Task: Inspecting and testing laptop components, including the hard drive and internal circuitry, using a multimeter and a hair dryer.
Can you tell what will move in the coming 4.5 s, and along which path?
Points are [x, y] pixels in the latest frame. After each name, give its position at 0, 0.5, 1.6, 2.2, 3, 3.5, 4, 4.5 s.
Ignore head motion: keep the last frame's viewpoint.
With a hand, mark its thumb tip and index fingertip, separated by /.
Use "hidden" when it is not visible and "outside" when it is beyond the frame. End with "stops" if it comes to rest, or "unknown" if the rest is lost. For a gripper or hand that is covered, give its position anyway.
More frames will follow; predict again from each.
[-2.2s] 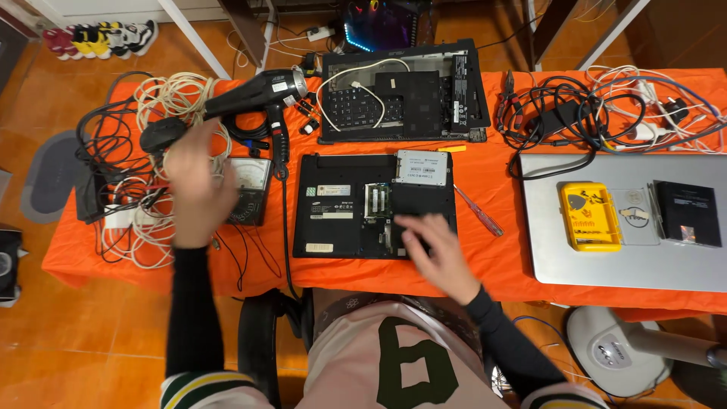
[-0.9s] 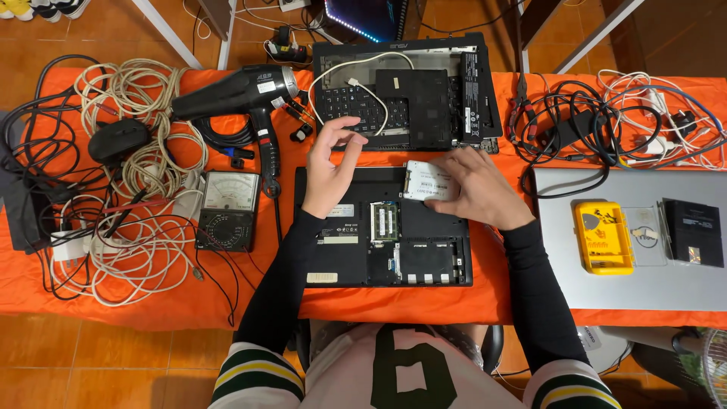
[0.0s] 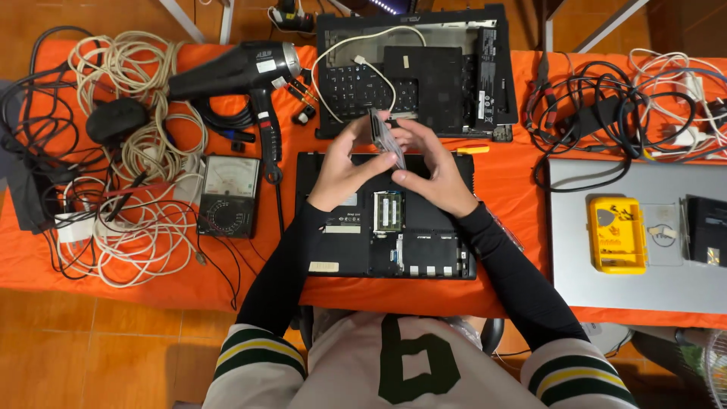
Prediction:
silver hard drive in metal caddy: [386, 139] [374, 147] [393, 147] [397, 145] [363, 141] [369, 140] [368, 146] [377, 145]
left hand: [392, 160]/[384, 116] [373, 150]/[368, 115] [385, 168]/[377, 133] [396, 182]/[389, 146] [384, 170]/[373, 130] [382, 167]/[370, 124] [388, 171]/[364, 119] [378, 164]/[373, 125]
right hand: [393, 176]/[400, 123] [377, 191]/[383, 140] [412, 157]/[419, 122] [403, 159]/[405, 136] [386, 178]/[389, 139] [385, 179]/[390, 138] [389, 171]/[392, 136] [390, 173]/[393, 153]

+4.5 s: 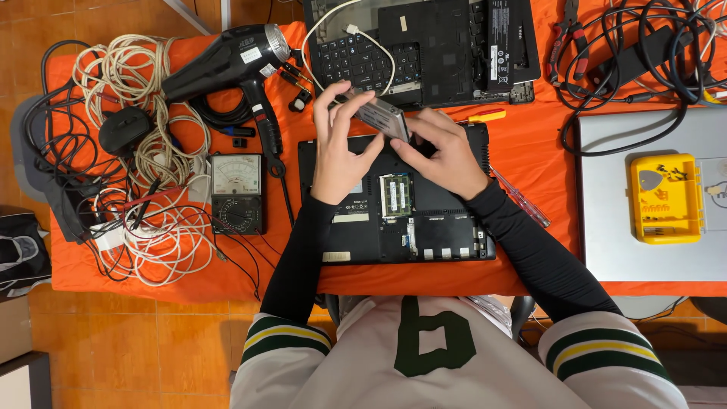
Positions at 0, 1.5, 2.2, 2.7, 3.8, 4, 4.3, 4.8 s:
silver hard drive in metal caddy: [378, 115] [408, 154] [347, 122] [354, 122] [357, 134] [355, 132] [357, 141] [364, 158]
yellow and red screwdriver: [482, 117] [482, 117] [482, 117] [482, 117] [573, 53] [557, 40] [525, 12] [499, 13]
left hand: [382, 136]/[368, 94] [417, 194]/[394, 114] [382, 147]/[323, 97] [382, 144]/[328, 95] [391, 158]/[333, 101] [388, 160]/[330, 96] [390, 171]/[333, 97] [396, 191]/[348, 114]
right hand: [395, 146]/[396, 122] [410, 127]/[408, 77] [518, 175]/[526, 158] [509, 195]/[523, 179] [558, 76]/[574, 67] [595, 2]/[605, 21] outside outside

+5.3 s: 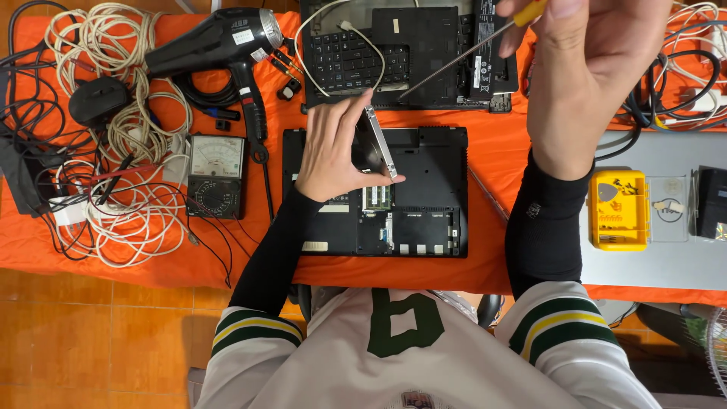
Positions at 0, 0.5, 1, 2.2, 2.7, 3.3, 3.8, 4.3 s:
yellow and red screwdriver: [526, 15] [532, 16] [541, 17] [477, 36] [464, 40] [443, 46] [451, 43] [449, 48]
left hand: [401, 184]/[366, 92] [399, 181]/[368, 89] [397, 182]/[369, 93] [394, 168]/[351, 91] [395, 180]/[363, 98] [394, 180]/[363, 98] [394, 183]/[368, 100] [393, 185]/[370, 102]
right hand: [560, 5]/outside [567, 1]/outside [580, 5]/outside [507, 20]/[508, 14] [490, 27]/[495, 17] [465, 40]/[460, 31] [427, 67]/[446, 36] [441, 52]/[452, 39]

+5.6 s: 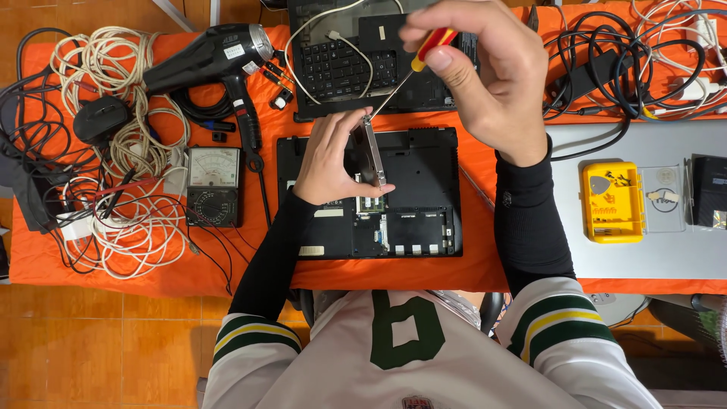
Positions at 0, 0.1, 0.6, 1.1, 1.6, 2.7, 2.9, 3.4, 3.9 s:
yellow and red screwdriver: [429, 49] [424, 53] [424, 51] [420, 54] [418, 56] [416, 57] [415, 58] [417, 59] [415, 65]
left hand: [390, 188]/[366, 108] [390, 188]/[366, 109] [389, 192]/[372, 113] [388, 195]/[374, 114] stops
right hand: [427, 47]/[426, 19] [422, 56]/[419, 22] [416, 58]/[409, 18] [416, 61]/[407, 25] [411, 69]/[405, 39] [413, 71]/[405, 38] [411, 76]/[405, 37] [415, 76]/[403, 35] [406, 78]/[403, 53]

